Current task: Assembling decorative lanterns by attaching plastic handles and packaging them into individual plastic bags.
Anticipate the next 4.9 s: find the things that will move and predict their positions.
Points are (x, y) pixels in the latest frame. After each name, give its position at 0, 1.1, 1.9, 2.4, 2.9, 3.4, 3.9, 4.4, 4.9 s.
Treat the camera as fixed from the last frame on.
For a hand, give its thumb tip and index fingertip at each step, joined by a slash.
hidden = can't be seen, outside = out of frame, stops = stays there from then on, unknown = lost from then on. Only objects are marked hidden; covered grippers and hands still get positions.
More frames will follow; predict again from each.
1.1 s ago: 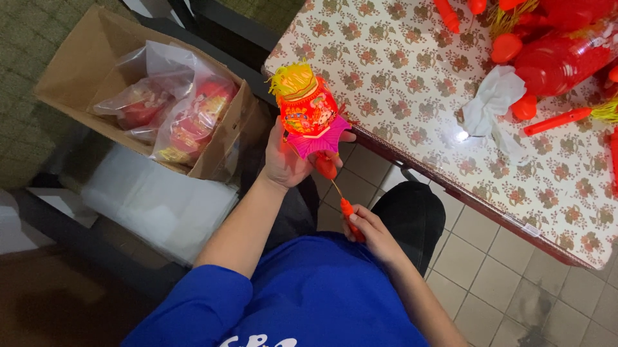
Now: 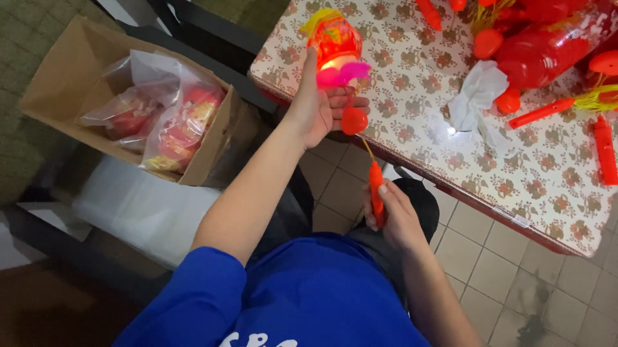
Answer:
orange-red plastic handle tube: (378, 200) (377, 186) (389, 169) (394, 168) (396, 174) (410, 167) (399, 173) (397, 167) (399, 163)
orange-red handle cap on cord: (375, 171) (374, 154) (387, 138) (390, 139) (388, 139) (388, 136) (390, 134) stops
left hand: (308, 53)/(354, 86) (374, 155)/(382, 152) (389, 141)/(391, 133) (392, 137)/(400, 128) (393, 138)/(391, 132) (392, 135)/(389, 132) (391, 138)/(393, 129) (389, 138)/(388, 127) (392, 135)/(388, 126)
right hand: (380, 185)/(363, 191) (380, 170)/(364, 180) (396, 160)/(376, 170) (399, 164)/(382, 173) (403, 164)/(385, 172) (397, 160)/(409, 148) (401, 158)/(392, 157) (385, 163)/(394, 157) (396, 156)/(393, 151)

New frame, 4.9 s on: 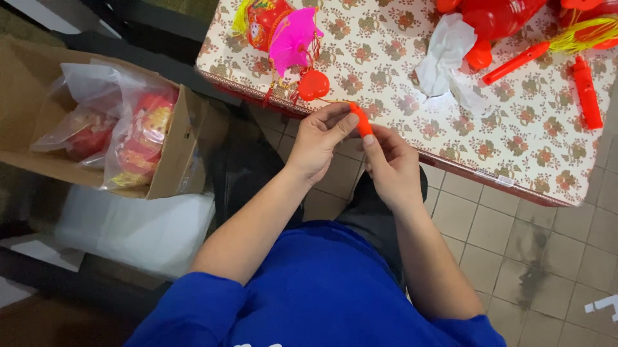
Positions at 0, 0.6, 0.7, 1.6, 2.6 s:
orange-red plastic handle tube: (371, 143) (406, 126) (406, 122) (388, 125) (414, 70)
orange-red handle cap on cord: (356, 111) (370, 115) (370, 104) (361, 119) (361, 119)
small blue battery: hidden hidden hidden (347, 143) (373, 68)
left hand: (359, 114)/(355, 104) (372, 112)/(361, 120) (376, 112)/(367, 114) (347, 135)/(356, 123) (351, 81)/(388, 55)
right hand: (366, 136)/(363, 130) (405, 127)/(404, 115) (404, 131)/(406, 113) (389, 128)/(403, 92) (388, 72)/(392, 59)

